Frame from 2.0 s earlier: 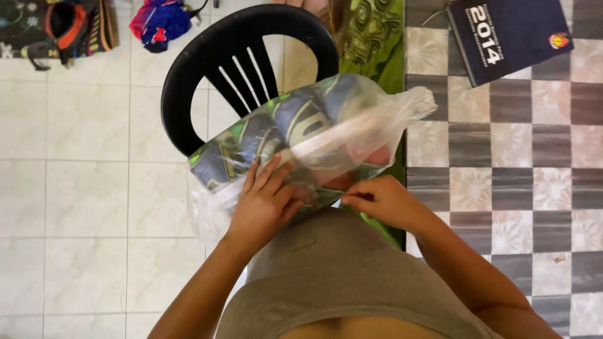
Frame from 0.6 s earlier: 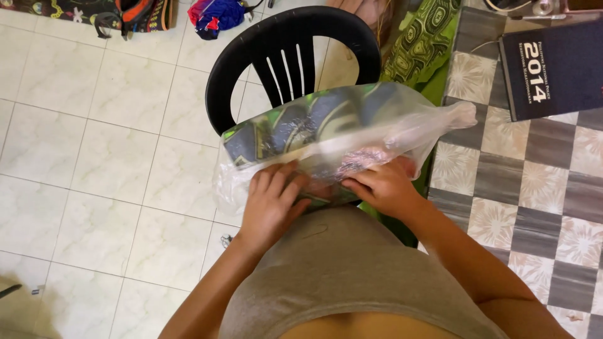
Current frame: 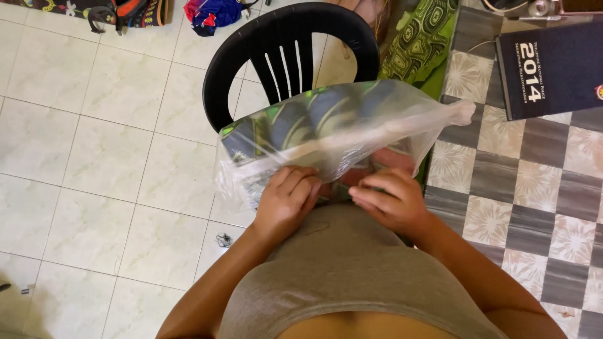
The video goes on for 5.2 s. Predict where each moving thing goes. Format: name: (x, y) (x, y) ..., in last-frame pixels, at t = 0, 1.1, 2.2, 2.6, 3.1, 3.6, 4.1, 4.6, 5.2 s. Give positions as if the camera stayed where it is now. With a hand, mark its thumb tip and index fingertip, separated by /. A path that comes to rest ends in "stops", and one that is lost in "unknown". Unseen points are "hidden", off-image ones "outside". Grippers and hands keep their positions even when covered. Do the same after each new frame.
patterned fabric bundle in clear plastic bag: (325, 141) (320, 144) (322, 140) (320, 138) (323, 142) (324, 139) (317, 137) (316, 140) (315, 147)
left hand: (323, 183)/(319, 183) (330, 185)/(327, 177) (340, 199)/(352, 182) (280, 175)/(280, 150) (246, 154)/(239, 154) (315, 185)/(317, 162) (265, 154)/(261, 120) (247, 157)/(241, 122) (239, 205)/(236, 191)
right hand: (355, 195)/(349, 188) (376, 167)/(359, 165) (378, 134)/(369, 131) (365, 150)/(355, 145) (369, 138)/(364, 134) (355, 153)/(354, 133) (349, 145)/(349, 108) (375, 128)/(376, 91) (391, 141)/(387, 117)

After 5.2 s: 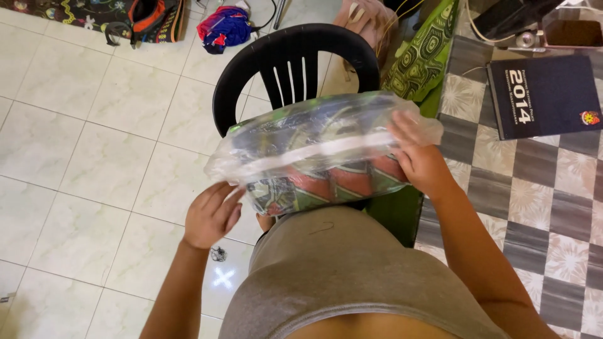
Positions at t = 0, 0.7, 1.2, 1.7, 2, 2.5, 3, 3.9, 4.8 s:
patterned fabric bundle in clear plastic bag: (318, 153) (324, 151) (320, 154) (319, 150) (323, 148) (323, 149) (325, 146) (331, 142) (334, 139)
left hand: (243, 206)/(241, 192) (250, 186)/(263, 180) (249, 201)/(262, 191) (324, 176)/(337, 157) (328, 181)/(344, 157) (330, 191)/(343, 159) (332, 201)/(340, 150) (333, 186)/(343, 145) (334, 177)/(347, 141)
right hand: (391, 150)/(387, 127) (405, 153)/(395, 148) (407, 171)/(397, 162) (402, 170)/(391, 161) (394, 182)/(388, 165) (336, 188)/(341, 183) (330, 178)/(338, 175) (474, 115)/(482, 112) (458, 101)/(450, 90)

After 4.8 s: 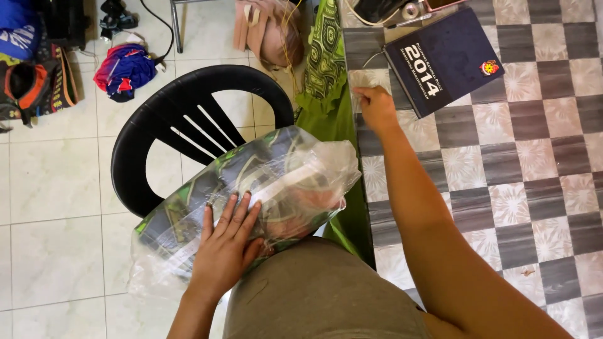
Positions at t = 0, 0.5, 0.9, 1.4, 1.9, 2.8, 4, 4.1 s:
patterned fabric bundle in clear plastic bag: (245, 204) (240, 203) (237, 205) (240, 200) (238, 196) (235, 197) (238, 202) (230, 210)
strip of clear tape: hidden hidden hidden hidden hidden hidden (357, 137) (346, 171)
left hand: (261, 240)/(258, 203) (258, 238)/(253, 202) (258, 239)/(253, 203) (258, 237)/(253, 200) (257, 234)/(252, 197) (254, 235)/(250, 198) (248, 239)/(246, 197) (261, 235)/(261, 193)
right hand: (365, 99)/(354, 89) (352, 117)/(356, 114) (355, 113)/(358, 116) (353, 116)/(354, 115) (355, 116)/(358, 116) (340, 116)/(344, 105) (369, 136)/(370, 137) (353, 172)/(355, 164)

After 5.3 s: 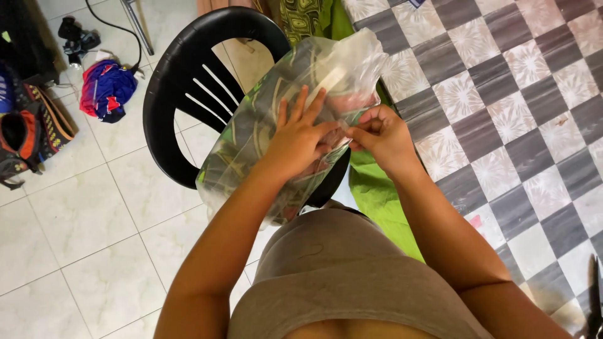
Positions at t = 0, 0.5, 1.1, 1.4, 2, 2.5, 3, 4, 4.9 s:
patterned fabric bundle in clear plastic bag: (287, 132) (288, 131) (287, 128) (289, 126) (301, 113) (304, 113) (308, 112) (304, 110) (297, 120)
left hand: (328, 148)/(336, 127) (329, 153)/(339, 110) (330, 146)/(338, 125) (350, 137)/(359, 114) (358, 117)/(362, 83) (307, 138)/(305, 110) (317, 140)/(317, 114) (314, 148)/(315, 123) (301, 158)/(299, 134)
right hand: (351, 131)/(361, 121) (342, 133)/(355, 124) (365, 161)/(379, 152) (392, 137)/(397, 130) (383, 66)/(382, 59) (380, 47)/(375, 47) (386, 55)/(376, 54) (388, 51)/(379, 49) (379, 48)/(383, 48)

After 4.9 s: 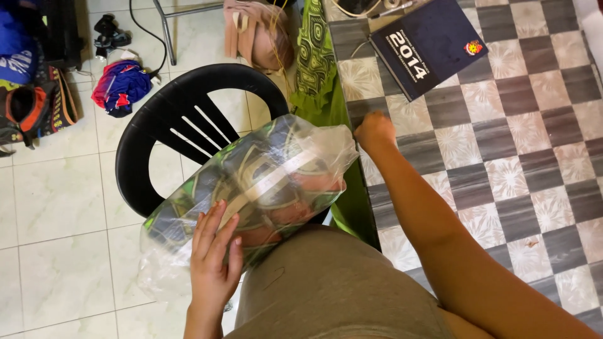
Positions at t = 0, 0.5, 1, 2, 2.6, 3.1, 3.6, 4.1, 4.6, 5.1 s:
patterned fabric bundle in clear plastic bag: (247, 196) (246, 198) (241, 198) (236, 194) (239, 207) (239, 201) (235, 202) (243, 195) (242, 196) (237, 198)
strip of clear tape: hidden hidden hidden hidden (339, 209) (306, 209) (255, 238) (247, 250) (235, 259) (228, 269)
left hand: (236, 237)/(237, 216) (227, 242)/(225, 220) (223, 241)/(220, 219) (218, 245)/(217, 222) (317, 215)/(323, 190) (286, 214)/(288, 201) (255, 235)/(252, 224) (215, 258)/(210, 242) (209, 282)/(211, 277) (210, 287)/(215, 269)
right hand: (365, 128)/(369, 128) (354, 137)/(364, 143) (358, 144)/(355, 145) (345, 156)/(344, 154) (353, 216)/(350, 222) (328, 208)/(320, 201) (261, 236)/(265, 233) (253, 254)/(257, 259) (240, 261)/(246, 267) (234, 264)/(241, 271)

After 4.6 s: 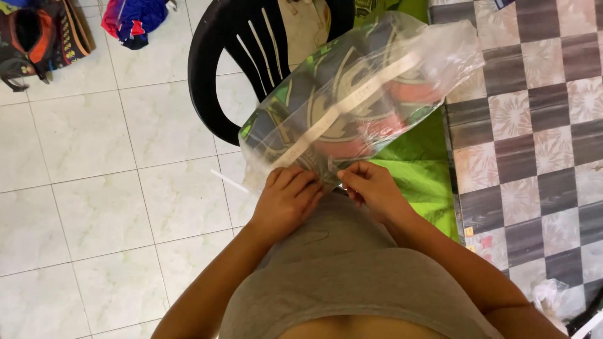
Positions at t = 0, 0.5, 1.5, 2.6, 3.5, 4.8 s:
left hand: (322, 190)/(321, 186) (323, 195)/(330, 176) (282, 188)/(283, 164) (272, 181)/(272, 174) (299, 151)/(296, 126) (339, 135)/(326, 128)
right hand: (341, 175)/(344, 182) (335, 177)/(339, 185) (343, 184)/(356, 189) (291, 181)/(288, 176) (312, 139)/(307, 116) (487, 15)/(484, 8)

